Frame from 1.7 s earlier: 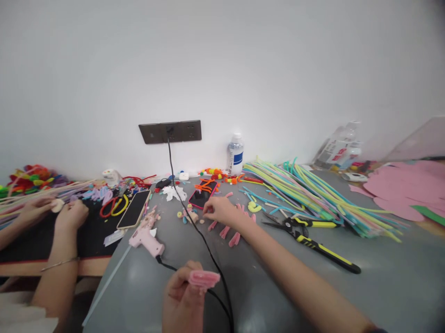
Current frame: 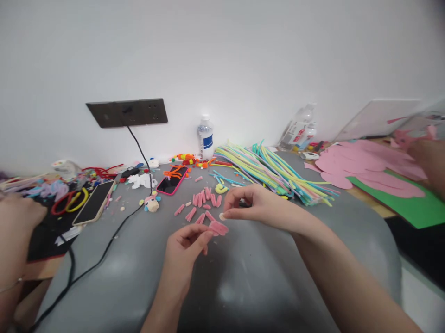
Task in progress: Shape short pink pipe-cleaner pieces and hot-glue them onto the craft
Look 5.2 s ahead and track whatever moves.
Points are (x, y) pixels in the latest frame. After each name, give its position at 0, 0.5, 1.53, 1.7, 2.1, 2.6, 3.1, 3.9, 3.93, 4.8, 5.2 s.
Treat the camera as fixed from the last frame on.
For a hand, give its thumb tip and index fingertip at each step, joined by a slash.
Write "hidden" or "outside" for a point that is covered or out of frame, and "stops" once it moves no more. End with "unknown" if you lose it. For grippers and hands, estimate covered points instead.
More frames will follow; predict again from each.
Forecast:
pink pipe-cleaner craft: (218, 228) (214, 229) (207, 234) (208, 235) (205, 236) (204, 236) (204, 236) (205, 237) (205, 237) (202, 234) (201, 235)
small cream pipe-cleaner piece: (222, 216) (220, 212) (224, 218) (223, 221) (227, 218) (225, 222) (224, 225) (225, 224) stops
left hand: (213, 232)/(211, 233) (208, 232)/(206, 234) (201, 237)/(199, 240) (202, 238)/(200, 241) (199, 240)/(198, 243) (197, 238)/(196, 242) (198, 239)/(198, 243) (198, 240)/(198, 244) (198, 240)/(198, 244) (195, 237)/(195, 239) (196, 237)/(196, 239)
right hand: (220, 215)/(228, 219) (217, 213)/(225, 217) (223, 218)/(224, 221) (224, 221)/(224, 222) (225, 220)/(227, 219) (223, 223)/(226, 225) (221, 225)/(224, 226) (224, 223)/(224, 226) (225, 222)/(225, 226) (228, 219)/(227, 225) (228, 218)/(227, 225)

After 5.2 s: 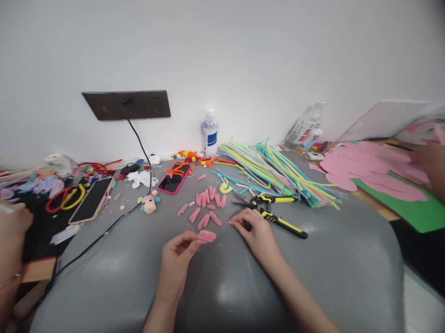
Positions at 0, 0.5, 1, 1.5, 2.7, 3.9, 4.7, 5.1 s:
pink pipe-cleaner craft: (207, 237) (206, 237) (206, 237) (214, 242) (212, 242) stops
small cream pipe-cleaner piece: (231, 223) (237, 225) (236, 226) (224, 235) (216, 237) (215, 240) (212, 245) (212, 249)
left hand: (202, 240)/(201, 241) (201, 240)/(199, 240) (200, 240)/(198, 240) (208, 243)/(208, 246) (208, 243)/(209, 245) (207, 242)/(206, 244) (208, 247)/(202, 253) (209, 247)/(202, 255)
right hand: (233, 220)/(232, 226) (241, 217)/(238, 220) (240, 227)/(239, 230) (224, 233)/(227, 238) (219, 240)/(222, 234) (214, 244)/(219, 247) (222, 243)/(221, 248) (222, 243)/(222, 252)

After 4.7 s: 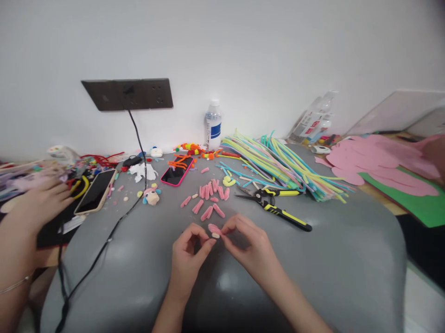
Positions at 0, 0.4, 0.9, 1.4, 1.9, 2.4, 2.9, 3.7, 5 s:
pink pipe-cleaner craft: (214, 230) (214, 233) (213, 232) (213, 233) (215, 229) (215, 235) (214, 238) (215, 241) (213, 237)
left hand: (212, 238)/(206, 244) (212, 238)/(206, 245) (212, 236)/(198, 247) (210, 235)/(196, 248) (209, 237)/(199, 248) (210, 236)/(209, 232) (206, 232)/(209, 236) (210, 237)/(212, 237) (211, 240)/(203, 247)
right hand: (226, 233)/(225, 239) (225, 234)/(226, 242) (225, 235)/(224, 242) (224, 237)/(224, 244) (223, 234)/(224, 238) (219, 238)/(220, 242) (217, 240)/(222, 244) (218, 239)/(223, 244) (222, 243)/(221, 247)

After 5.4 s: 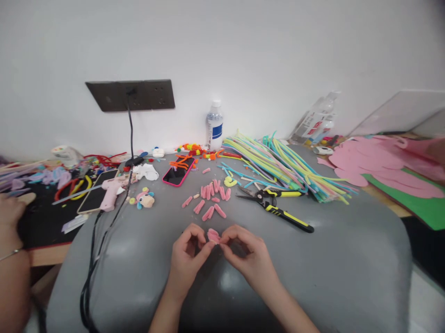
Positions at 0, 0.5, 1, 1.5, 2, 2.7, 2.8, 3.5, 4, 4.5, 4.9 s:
pink pipe-cleaner craft: (213, 237) (213, 236) (223, 232) (214, 238) (214, 239) (216, 240) (215, 238) stops
small cream pipe-cleaner piece: hidden hidden (228, 228) (218, 233) (215, 235) (216, 236) (216, 235) (223, 233) stops
left hand: (211, 240)/(204, 247) (212, 240)/(203, 247) (212, 241)/(209, 231) (209, 237)/(208, 237) (210, 234)/(211, 237) (212, 237)/(213, 241) (211, 236)/(212, 239) (211, 237)/(211, 239) (214, 237)/(215, 243) stops
right hand: (223, 243)/(223, 249) (220, 242)/(222, 246) (229, 232)/(229, 237) (222, 236)/(222, 242) (219, 237)/(221, 240) (225, 235)/(220, 239) (223, 236)/(219, 235) (219, 237)/(221, 244) (219, 236)/(221, 246) stops

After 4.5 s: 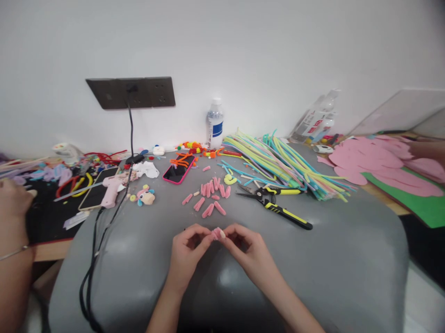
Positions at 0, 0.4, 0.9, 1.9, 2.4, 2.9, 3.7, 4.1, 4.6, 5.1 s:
right hand: (218, 232)/(222, 244) (218, 233)/(221, 244) (219, 236)/(217, 233) (220, 234)/(225, 239) (221, 235)/(224, 238) (219, 234)/(223, 241) (218, 234)/(222, 242) stops

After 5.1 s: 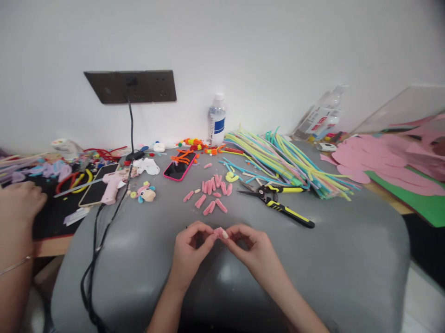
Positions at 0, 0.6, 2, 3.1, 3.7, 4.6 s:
pink pipe-cleaner craft: (220, 234) (220, 234) (224, 219) (240, 207) (238, 207) (210, 217)
small cream pipe-cleaner piece: (225, 234) (224, 235) hidden (241, 210) (240, 210) (214, 215)
left hand: (215, 233)/(214, 239) (215, 233)/(214, 239) (210, 229)/(209, 229) (268, 300)/(289, 323) (215, 265)/(232, 252) (176, 257)/(187, 241)
right hand: (219, 234)/(223, 243) (220, 234)/(223, 243) (233, 220)/(230, 226) (244, 212)/(245, 213) (242, 212)/(244, 214) (216, 223)/(218, 225)

